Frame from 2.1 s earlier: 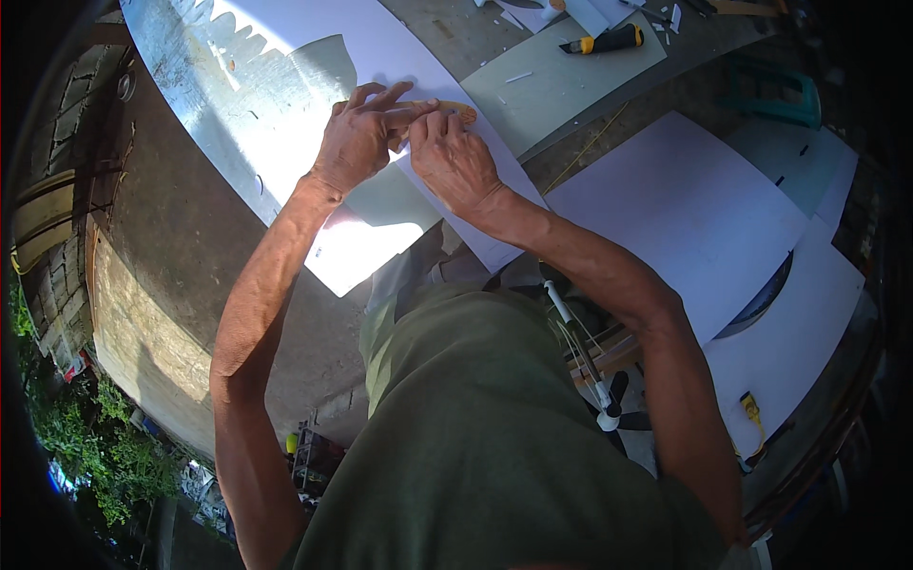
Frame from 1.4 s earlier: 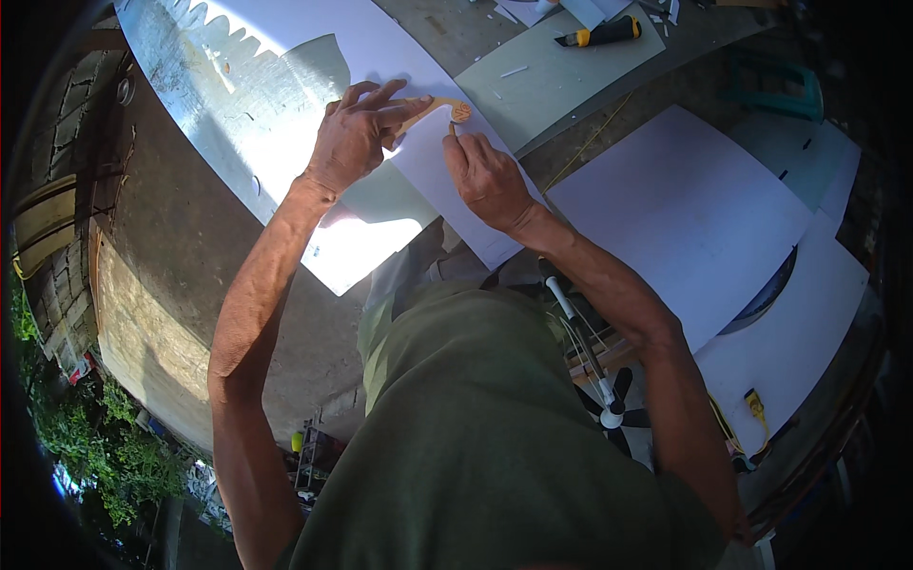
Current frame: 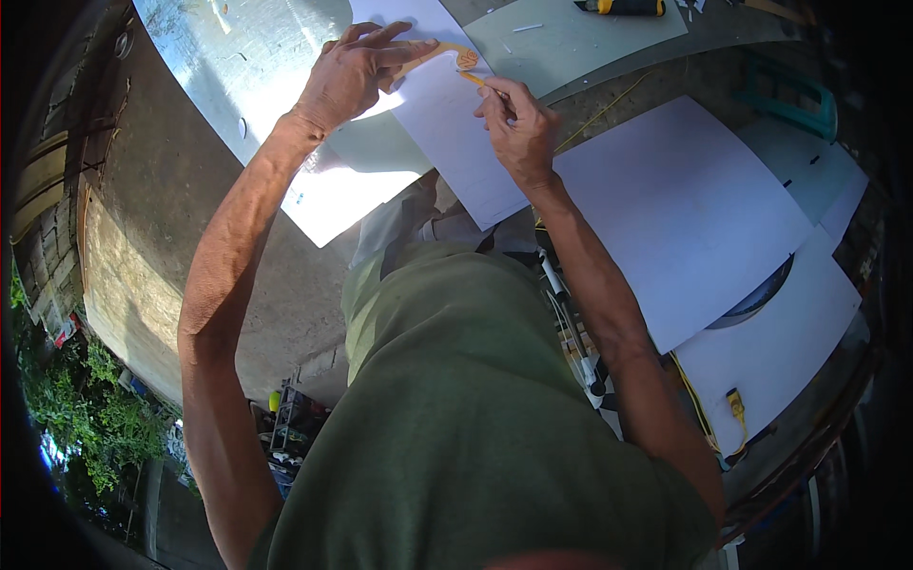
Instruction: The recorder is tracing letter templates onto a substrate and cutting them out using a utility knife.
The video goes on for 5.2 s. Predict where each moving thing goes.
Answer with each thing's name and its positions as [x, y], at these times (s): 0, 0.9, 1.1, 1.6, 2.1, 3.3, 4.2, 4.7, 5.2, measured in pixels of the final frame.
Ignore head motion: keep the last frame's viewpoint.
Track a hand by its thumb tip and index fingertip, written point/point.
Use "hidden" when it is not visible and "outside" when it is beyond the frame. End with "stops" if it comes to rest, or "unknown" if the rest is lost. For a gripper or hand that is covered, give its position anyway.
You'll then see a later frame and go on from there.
yellow pencil: [478, 81] [515, 60] [523, 59] [501, 17] [473, 18] [475, 29] [470, 34] [473, 27] [414, 45]
tan and white script letter template: [437, 51] [438, 50] [435, 51] [433, 50] [431, 47] [426, 58] [430, 60] [421, 60] [408, 63]
left hand: [383, 68]/[426, 47] [386, 67]/[426, 47] [387, 70]/[427, 47] [399, 59]/[445, 26] [408, 56]/outside [416, 82]/[324, 61] [410, 88]/[383, 47] [410, 88]/[382, 47] [412, 82]/[359, 45]
right hand: [486, 92]/[488, 85] [520, 68]/[522, 65] [538, 65]/[541, 65] [491, 47]/[489, 28] [467, 47]/[476, 40] [471, 55]/[480, 50] [470, 62]/[474, 51] [470, 31]/[460, 25] [420, 46]/[419, 34]

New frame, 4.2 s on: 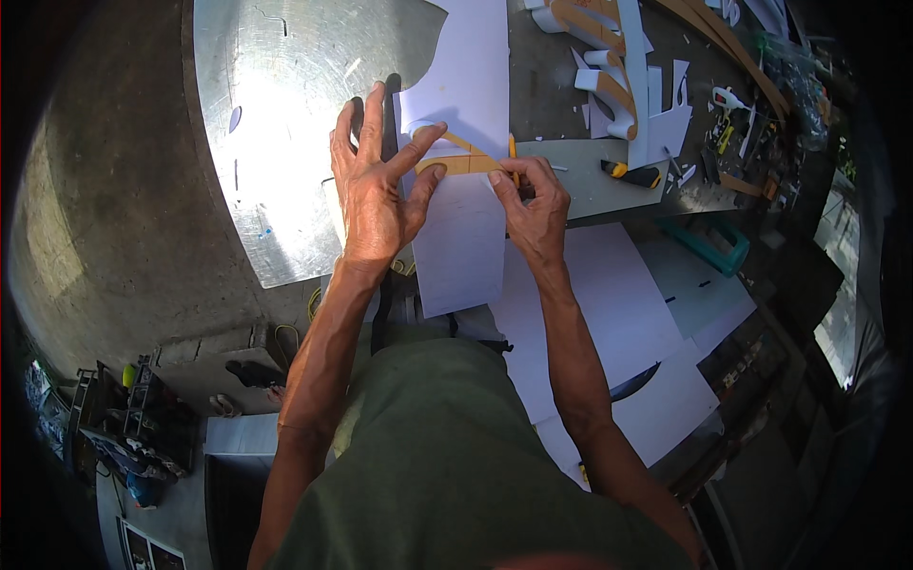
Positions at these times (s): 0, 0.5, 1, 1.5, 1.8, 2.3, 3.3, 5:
yellow pencil: [512, 150] [543, 179] [478, 152] [468, 152] [467, 151] hidden hidden [429, 151]
tan and white script letter template: [468, 158] [465, 160] [455, 159] [446, 155] [444, 152] [440, 146] [440, 148] [433, 145]
left hand: [434, 175]/[441, 126] [434, 174]/[439, 124] [442, 173]/[421, 108] [444, 175]/[419, 106] [444, 173]/[413, 108] [448, 172]/[406, 102] [448, 171]/[400, 99] [442, 166]/[384, 98]
right hand: [497, 177]/[505, 168] [542, 186]/[530, 164] [484, 159]/[489, 146] [466, 162]/[477, 154] [462, 156]/[477, 157] [457, 147]/[472, 157] [462, 142]/[471, 144] [437, 155]/[446, 151]

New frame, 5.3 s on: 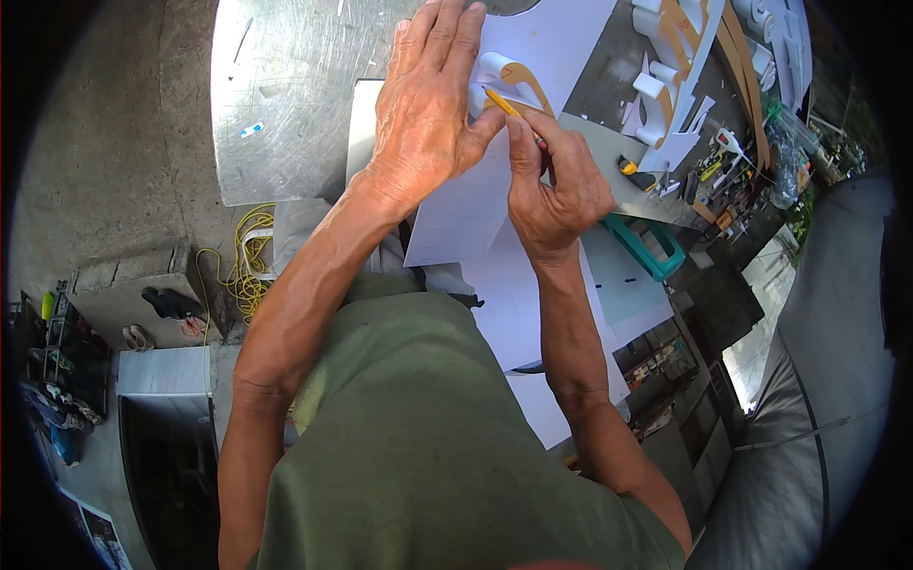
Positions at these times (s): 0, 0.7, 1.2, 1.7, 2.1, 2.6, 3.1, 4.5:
yellow pencil: [508, 108] [570, 144] [526, 93] [515, 81] hidden hidden hidden [560, 124]
tan and white script letter template: [515, 85] [522, 100] [502, 80] [502, 75] [505, 82] [524, 101] [611, 84] [624, 108]
left hand: [497, 108]/[478, 2] [490, 93]/outside [493, 97]/[477, 0] [490, 95]/[482, 3] [495, 99]/[479, 4] [493, 95]/[492, 9] [385, 128]/[361, 99] [342, 299]/[317, 278]
right hand: [512, 121]/[529, 116] [570, 157]/[584, 155] [528, 104]/[539, 96] [513, 103]/[524, 98] [528, 106]/[536, 105] [595, 130]/[596, 116] [595, 113]/[601, 123] [600, 73]/[548, 115]

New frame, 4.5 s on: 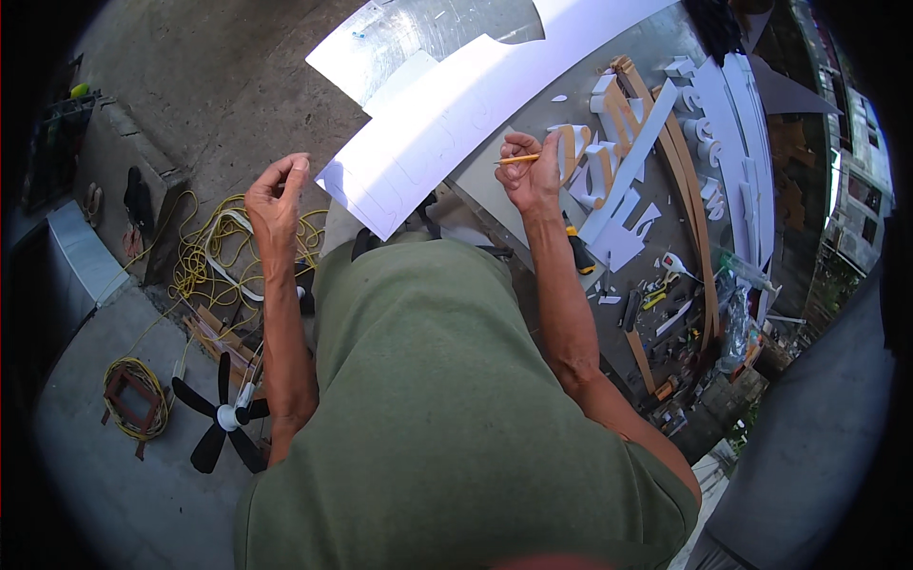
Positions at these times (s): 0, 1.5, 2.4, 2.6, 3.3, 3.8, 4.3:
yellow pencil: [519, 158] [495, 82] [510, 140] [520, 181] [569, 196] [596, 206] [619, 209]
left hand: [303, 164]/[297, 151] outside outside unknown
right hand: [558, 133]/[512, 138] [476, 87]/[471, 85] [511, 123]/[488, 138] [522, 171]/[504, 179] [581, 215]/[575, 213] [570, 212]/[588, 199] [602, 218]/[607, 205]

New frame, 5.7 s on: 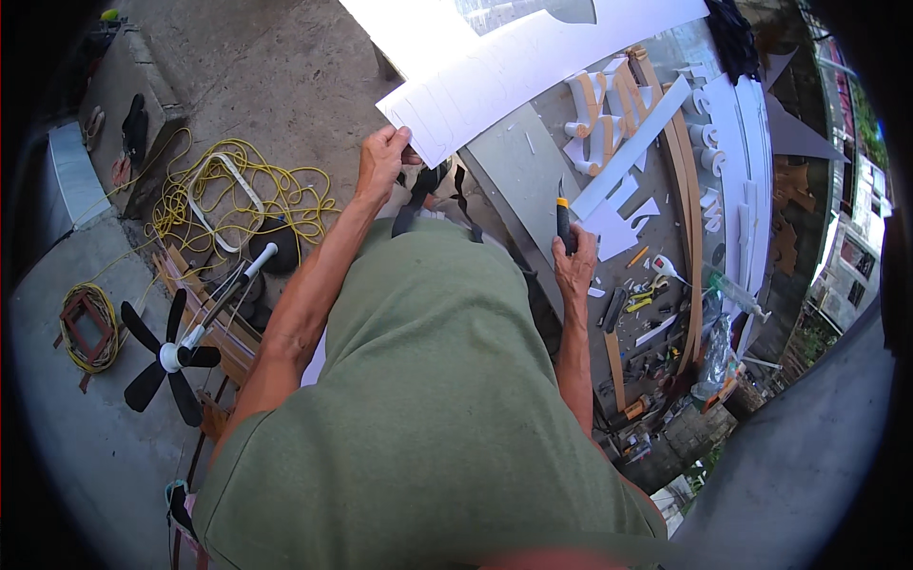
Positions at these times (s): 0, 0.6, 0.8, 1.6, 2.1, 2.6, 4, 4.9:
yellow and black utility knife: [565, 221] [538, 157] [530, 145] [642, 214] [673, 184] [519, 98] [543, 121] [477, 92]
long white sheet with traced letters: [521, 64] [561, 74] [561, 85] [582, 100] [558, 97] [574, 91] hidden [545, 69]
small white rectangular offcut: [621, 192] [621, 192] [621, 192] [621, 192] [633, 197] [509, 140] hidden [453, 132]
left hand: [401, 125]/[412, 135] [454, 120]/[447, 133] [462, 129]/[428, 100] [471, 151]/[437, 89] stops
right hand: [559, 238]/[572, 223] [538, 167]/[533, 163] [529, 152]/[528, 147] [621, 207]/[622, 214] [647, 180]/[652, 194] [498, 116]/[519, 103] [523, 130]/[524, 136] [479, 105]/[496, 105]

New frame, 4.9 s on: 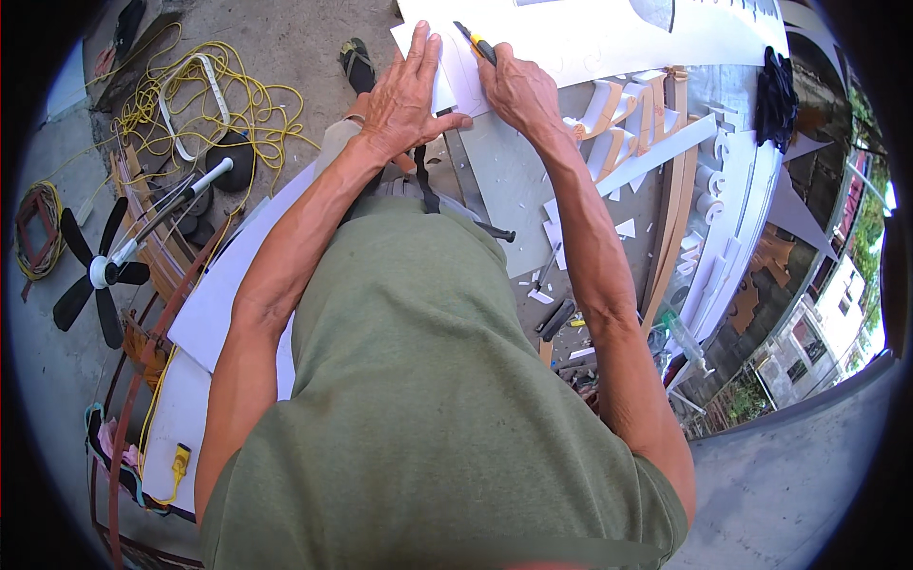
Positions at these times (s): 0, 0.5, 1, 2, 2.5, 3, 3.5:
yellow and black utility knife: [484, 48] [479, 48] [483, 59] [494, 84] [497, 96] [497, 108] [497, 114]
right hand: [482, 64]/[501, 71] [482, 65]/[497, 70] [491, 76]/[503, 81] [498, 105]/[513, 110] [498, 115]/[515, 123] [497, 129]/[512, 136] [495, 135]/[510, 144]

